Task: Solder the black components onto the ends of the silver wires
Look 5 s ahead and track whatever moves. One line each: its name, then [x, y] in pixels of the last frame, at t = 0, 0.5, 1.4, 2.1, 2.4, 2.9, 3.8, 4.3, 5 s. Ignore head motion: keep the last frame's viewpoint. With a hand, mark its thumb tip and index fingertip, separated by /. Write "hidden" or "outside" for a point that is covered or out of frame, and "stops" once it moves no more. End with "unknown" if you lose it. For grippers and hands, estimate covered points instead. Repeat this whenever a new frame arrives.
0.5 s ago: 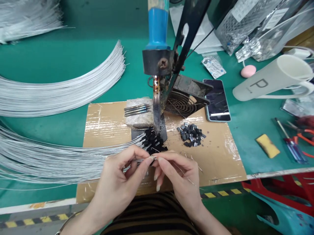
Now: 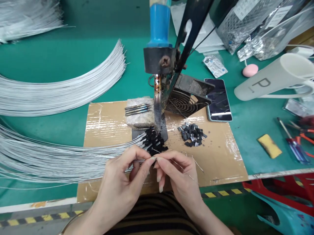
left hand: [150, 158]/[150, 167] [151, 161]/[150, 169] [151, 158]/[152, 166] [152, 159]/[153, 166] [152, 159]/[153, 166] [152, 157]/[152, 165] stops
right hand: [159, 160]/[155, 160] [161, 159]/[159, 165] [162, 157]/[158, 161] [163, 158]/[159, 162] [162, 157]/[159, 162] [167, 155]/[158, 158] [159, 157]/[156, 156] [161, 157]/[159, 161] [162, 156]/[159, 161]

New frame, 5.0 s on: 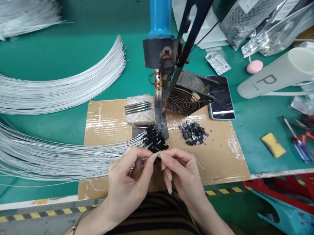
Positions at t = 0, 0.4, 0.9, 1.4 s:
thin solder wire: [187, 168] [186, 172] [226, 174] [210, 176]
left hand: [152, 157]/[152, 162] [152, 157]/[153, 161] [148, 153]/[148, 153] [150, 154]/[150, 156]
right hand: [163, 155]/[160, 160] [164, 155]/[159, 158] [200, 150]/[198, 144] [193, 144]/[190, 143]

